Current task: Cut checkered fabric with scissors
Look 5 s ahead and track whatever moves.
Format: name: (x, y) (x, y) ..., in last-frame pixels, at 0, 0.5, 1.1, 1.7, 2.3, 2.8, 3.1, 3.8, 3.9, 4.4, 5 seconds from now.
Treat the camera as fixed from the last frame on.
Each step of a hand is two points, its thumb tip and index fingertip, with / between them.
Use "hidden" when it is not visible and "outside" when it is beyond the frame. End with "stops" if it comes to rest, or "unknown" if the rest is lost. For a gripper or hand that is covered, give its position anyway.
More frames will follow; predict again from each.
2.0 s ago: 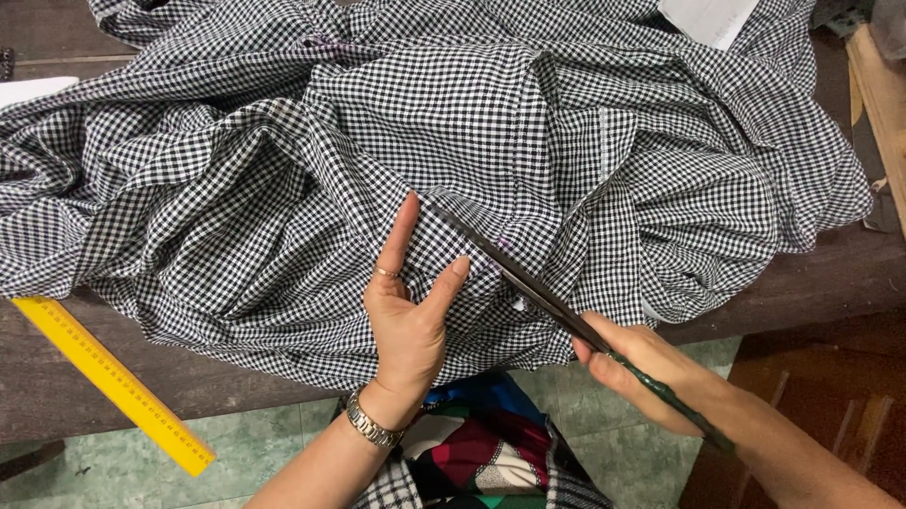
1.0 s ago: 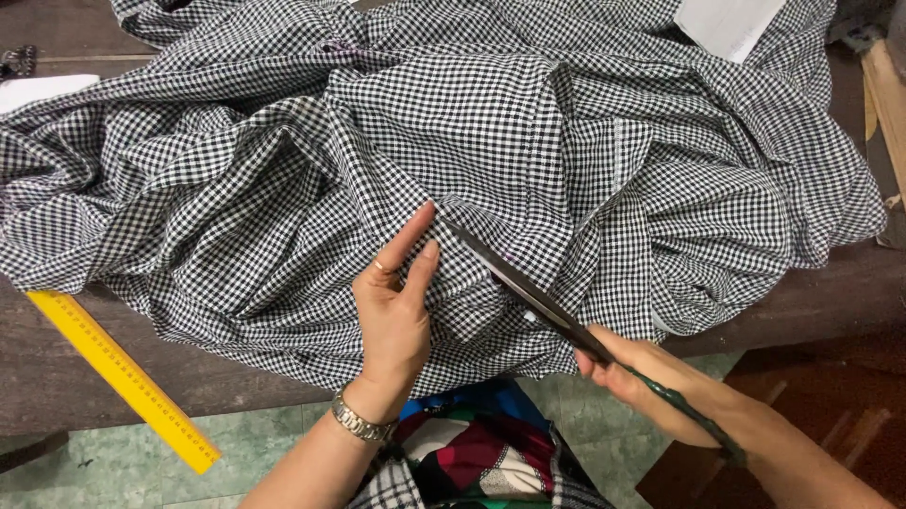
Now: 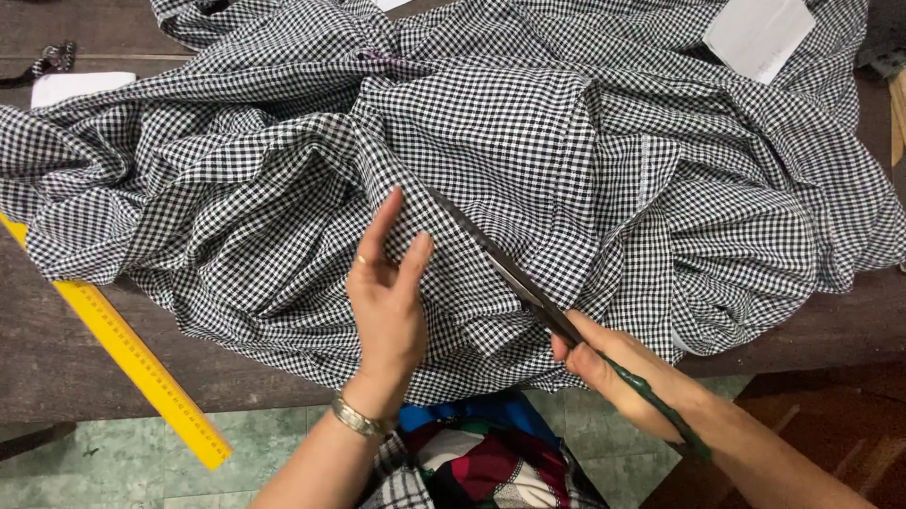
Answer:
large scissors with green handles: (563, 327) (566, 336) (565, 334) (568, 336) (569, 335) (569, 336) (571, 338) (538, 331) (539, 331) (550, 329) (486, 335)
black-and-white checkered fabric: (478, 195) (479, 196) (477, 198) (477, 198) (478, 196) (476, 197) (477, 197) (468, 199) (468, 199) (469, 195) (461, 163)
left hand: (429, 240)/(392, 193) (452, 260)/(402, 200) (452, 269)/(394, 213) (451, 271)/(389, 216) (452, 271)/(390, 216) (440, 268)/(394, 217) (381, 217)/(357, 162) (402, 254)/(373, 203) (402, 254)/(374, 203) (408, 252)/(378, 197) (364, 218)/(363, 155)
right hand: (568, 351)/(549, 363) (575, 359)/(542, 353) (580, 358)/(539, 348) (574, 363)/(560, 377) (575, 352)/(572, 383) (571, 351)/(572, 384) (570, 355)/(564, 379) (540, 357)/(534, 371) (539, 356)/(535, 371) (552, 356)/(539, 371) (495, 416)/(509, 396)

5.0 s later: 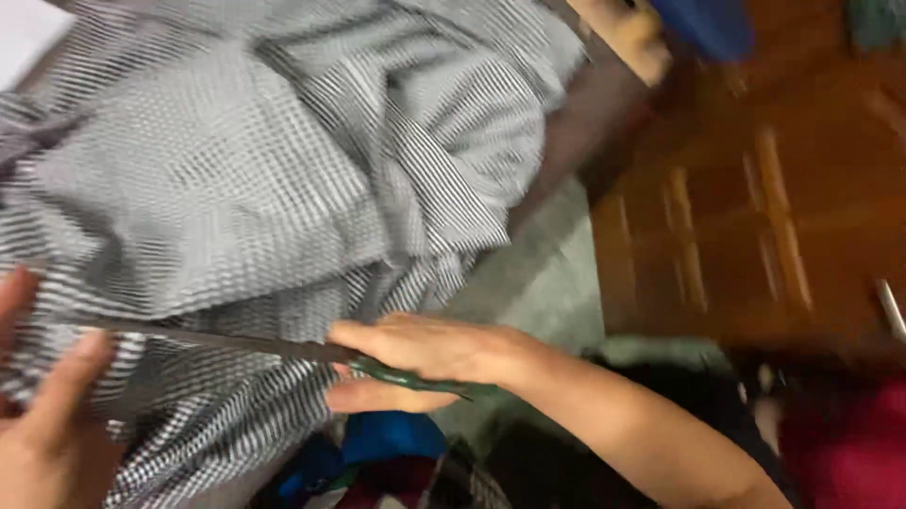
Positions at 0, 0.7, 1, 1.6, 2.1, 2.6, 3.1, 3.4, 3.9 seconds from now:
large scissors with green handles: (290, 349) (351, 482) (324, 427) (336, 393) (319, 398) (317, 397) (319, 396) (324, 395) (315, 398)
black-and-white checkered fabric: (177, 219) (221, 227) (243, 230) (182, 268) (138, 269) (136, 267) stops
right hand: (335, 405)/(354, 378) outside (350, 500)/(370, 467) (340, 421)/(330, 428) (315, 432)/(323, 431) (314, 429)/(322, 431) (309, 432)/(323, 434) (319, 409)/(328, 437) (307, 432)/(328, 438)

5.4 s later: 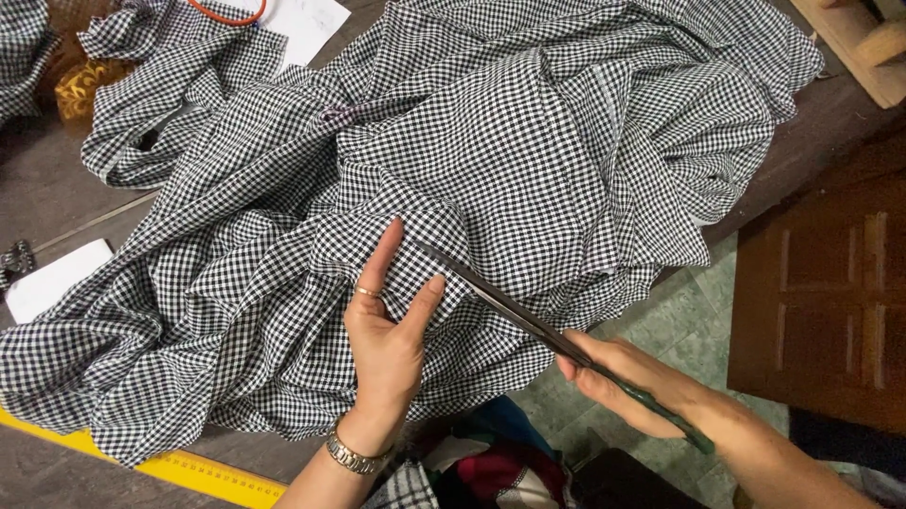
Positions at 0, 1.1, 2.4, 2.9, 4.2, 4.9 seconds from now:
large scissors with green handles: (563, 346) (565, 347) (538, 338) (529, 325) (535, 331) (537, 328)
left hand: (440, 279)/(395, 227) (441, 283)/(394, 231) (417, 284)/(375, 233) (388, 270)/(366, 230) (409, 276)/(362, 226) (409, 280)/(360, 230)
right hand: (571, 372)/(562, 384) (564, 372)/(572, 386) (545, 360)/(533, 373) (541, 351)/(534, 367) (539, 361)/(536, 370) (543, 351)/(545, 369)

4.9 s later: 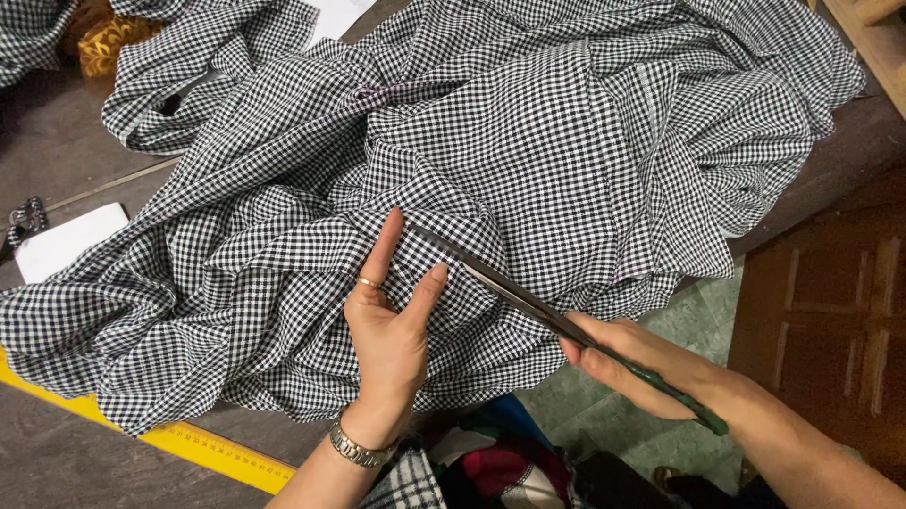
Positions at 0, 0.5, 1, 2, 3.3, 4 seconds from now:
large scissors with green handles: (566, 328) (568, 328) (570, 330) (560, 327) (531, 321) (526, 320)
black-and-white checkered fabric: (483, 201) (482, 201) (483, 200) (476, 201) (469, 200) (464, 203)
left hand: (441, 269)/(393, 214) (443, 270)/(395, 215) (442, 270)/(395, 218) (437, 268)/(390, 217) (418, 293)/(347, 233) (416, 291)/(341, 236)
right hand: (574, 353)/(569, 371) (576, 352)/(564, 370) (577, 354)/(574, 372) (563, 350)/(567, 369) (538, 344)/(525, 357) (526, 345)/(532, 359)

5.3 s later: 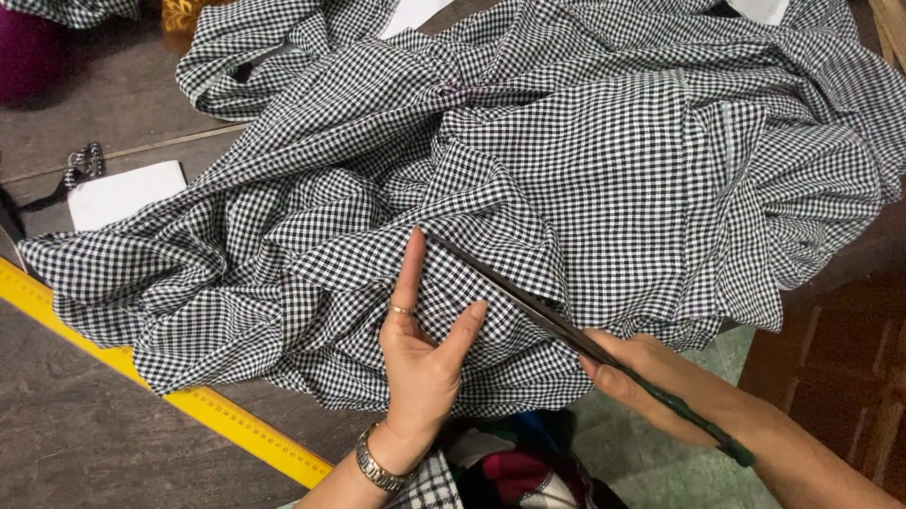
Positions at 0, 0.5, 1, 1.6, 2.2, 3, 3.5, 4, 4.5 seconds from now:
large scissors with green handles: (583, 344) (588, 352) (564, 347) (547, 345) (548, 345) stops
black-and-white checkered fabric: (541, 218) (538, 217) (532, 221) (519, 229) stops
left hand: (480, 304)/(414, 236) (416, 275)/(397, 229) (394, 287)/(372, 243) (407, 309)/(349, 257) (399, 310)/(361, 266) (415, 309)/(360, 263) (414, 311)/(358, 266) stops
right hand: (585, 364)/(581, 385) (593, 365)/(583, 399) (574, 372)/(548, 379) (556, 373)/(541, 382) (554, 375)/(551, 385) (563, 378)/(558, 387) stops

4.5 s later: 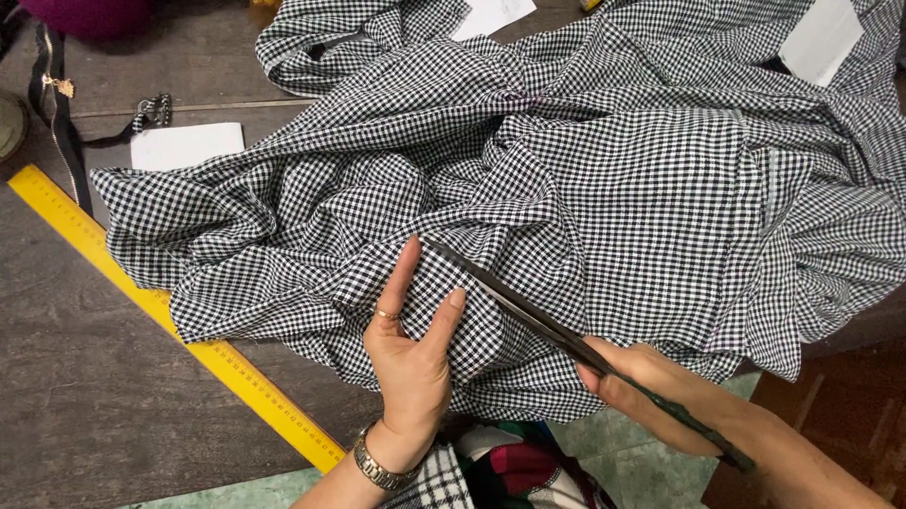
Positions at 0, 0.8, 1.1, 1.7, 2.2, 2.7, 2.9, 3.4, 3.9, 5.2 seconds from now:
large scissors with green handles: (586, 352) (588, 353) (586, 351) (584, 350) (582, 349) (565, 347) (559, 348) (559, 347) (560, 342) (549, 336)
black-and-white checkered fabric: (576, 229) (574, 230) (572, 230) (570, 230) (569, 230) (568, 232) (565, 233) (561, 233) (556, 233) (545, 230)
left hand: (458, 294)/(413, 245) (458, 297)/(410, 247) (455, 297)/(407, 247) (454, 299)/(400, 247) (443, 296)/(401, 246) (436, 315)/(375, 254) (432, 329)/(368, 265) (415, 323)/(368, 267) (393, 319)/(356, 277) (386, 318)/(343, 281)
right hand: (596, 377)/(579, 395) (593, 378)/(586, 398) (618, 383)/(575, 379) (582, 368)/(582, 392) (584, 372)/(584, 395) (572, 373)/(567, 392) (564, 372)/(566, 392) (566, 377)/(568, 389) (572, 371)/(563, 383) (562, 361)/(554, 370)

